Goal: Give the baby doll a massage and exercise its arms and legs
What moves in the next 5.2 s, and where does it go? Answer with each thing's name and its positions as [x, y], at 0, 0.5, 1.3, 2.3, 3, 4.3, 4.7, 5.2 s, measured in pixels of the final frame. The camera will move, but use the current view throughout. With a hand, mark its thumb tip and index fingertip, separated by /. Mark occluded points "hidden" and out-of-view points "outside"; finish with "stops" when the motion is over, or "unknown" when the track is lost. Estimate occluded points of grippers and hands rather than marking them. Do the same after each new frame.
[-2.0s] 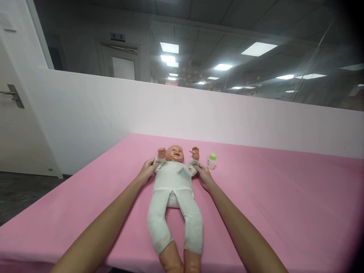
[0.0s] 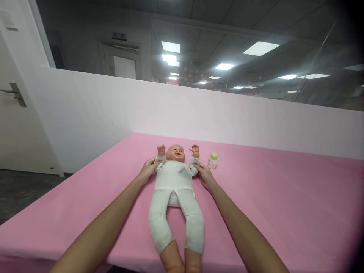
left hand: [163, 160]/[163, 162] [163, 160]/[163, 161] [161, 158]/[162, 163] [162, 160]/[161, 162] [161, 158]/[161, 163] [151, 152]/[151, 154] [151, 154]/[151, 157] [153, 157]/[152, 164]
right hand: [194, 164]/[192, 164] [194, 164]/[192, 164] [195, 163]/[192, 165] [194, 164]/[193, 164] [195, 162]/[192, 165] [200, 159]/[199, 158] [198, 162]/[198, 162] [197, 163]/[196, 162]

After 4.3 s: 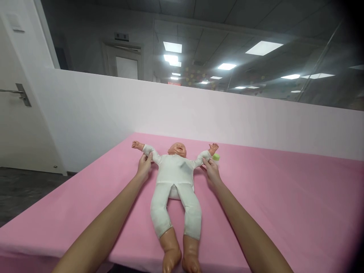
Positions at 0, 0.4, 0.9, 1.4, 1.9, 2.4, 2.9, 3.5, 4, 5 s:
left hand: [153, 152]/[153, 154] [153, 154]/[153, 157] [155, 157]/[154, 164] [155, 177]/[155, 176] [151, 223]/[169, 206] [159, 190]/[173, 177] [166, 178]/[174, 168] [168, 183]/[174, 174] [168, 176]/[173, 167] [169, 175]/[173, 171]
right hand: [202, 159]/[201, 158] [200, 162]/[200, 162] [199, 163]/[198, 162] [200, 162]/[199, 162] [204, 165]/[207, 171] [201, 164]/[204, 168] [199, 162]/[201, 162] [195, 165]/[195, 161] [192, 169]/[191, 164] [189, 171]/[186, 167]

